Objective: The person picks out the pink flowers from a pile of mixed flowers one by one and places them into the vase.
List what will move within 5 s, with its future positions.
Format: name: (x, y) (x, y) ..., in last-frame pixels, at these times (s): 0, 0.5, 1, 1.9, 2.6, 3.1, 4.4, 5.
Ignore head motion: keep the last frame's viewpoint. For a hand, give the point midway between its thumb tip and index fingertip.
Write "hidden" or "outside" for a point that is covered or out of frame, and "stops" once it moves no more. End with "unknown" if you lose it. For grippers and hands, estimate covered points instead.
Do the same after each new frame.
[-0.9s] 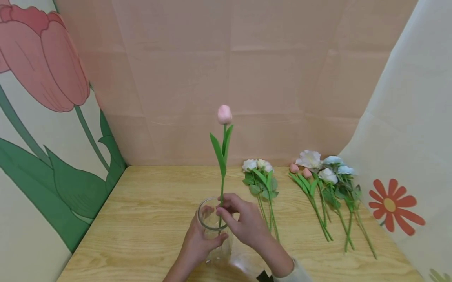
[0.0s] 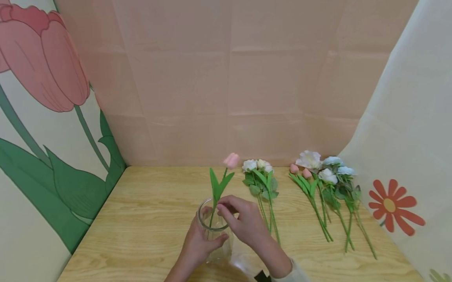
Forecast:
right hand: (229, 206) (229, 207) (232, 207) (260, 197) (281, 195) (294, 195) (322, 197) (326, 199)

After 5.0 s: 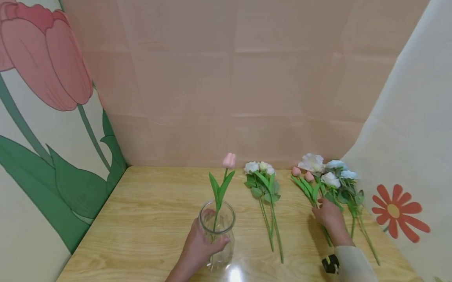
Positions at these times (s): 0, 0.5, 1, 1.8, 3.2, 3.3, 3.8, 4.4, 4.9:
pink tulip: (315, 197) (315, 197) (315, 198) (315, 195) (316, 177) (316, 176) (315, 173) (312, 171) (307, 168)
right hand: (328, 203) (330, 206) (329, 212) (334, 208) (327, 196) (326, 195) (324, 192) (319, 189) (313, 186)

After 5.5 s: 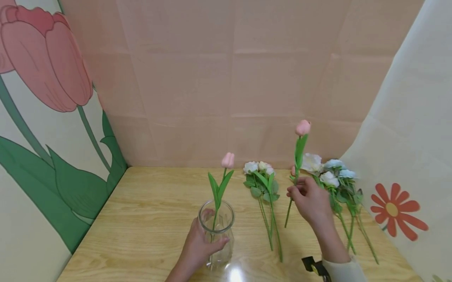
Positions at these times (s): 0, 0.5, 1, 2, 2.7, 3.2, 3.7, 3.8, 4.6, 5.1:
pink tulip: (298, 166) (292, 164) (285, 164) (271, 159) (263, 155) (255, 157) (251, 160) (251, 161) (245, 168) (241, 174)
right hand: (304, 184) (296, 182) (289, 182) (274, 179) (263, 176) (256, 178) (252, 180) (251, 181) (246, 188) (243, 194)

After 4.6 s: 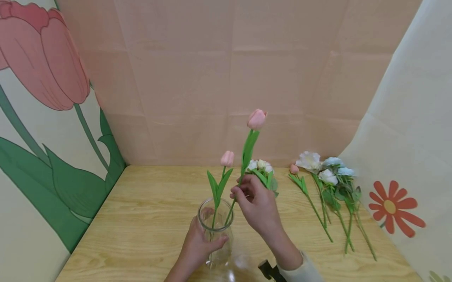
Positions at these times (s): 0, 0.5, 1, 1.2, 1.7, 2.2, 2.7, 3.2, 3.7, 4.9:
pink tulip: (244, 167) (240, 172) (235, 177) (234, 178) (228, 191) (221, 207) stops
right hand: (246, 187) (243, 192) (239, 198) (239, 199) (237, 201) (239, 202) (241, 203) (249, 201) (256, 199) (270, 199)

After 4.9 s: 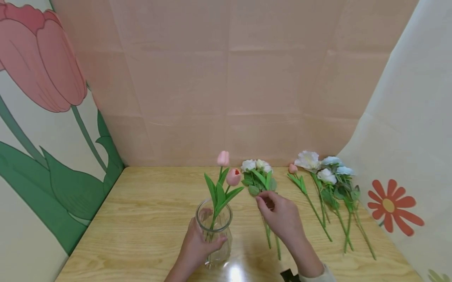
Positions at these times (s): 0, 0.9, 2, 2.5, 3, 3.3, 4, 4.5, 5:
right hand: (268, 199) (281, 200) (303, 199) (310, 196) (315, 195) (316, 195) (320, 202) (321, 205) (321, 200)

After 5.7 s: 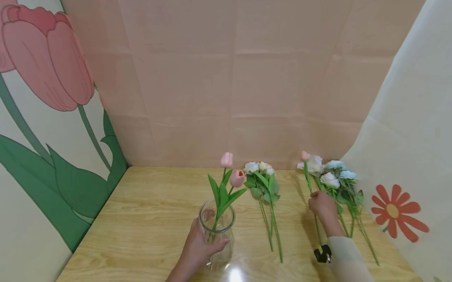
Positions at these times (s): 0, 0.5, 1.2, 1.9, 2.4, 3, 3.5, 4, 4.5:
pink tulip: (309, 185) (311, 179) (310, 177) (305, 173) (300, 170) (293, 168) (289, 167) (284, 166) (277, 163)
right hand: (325, 198) (323, 194) (318, 191) (312, 187) (306, 186) (300, 183) (294, 184) (287, 183) (278, 181)

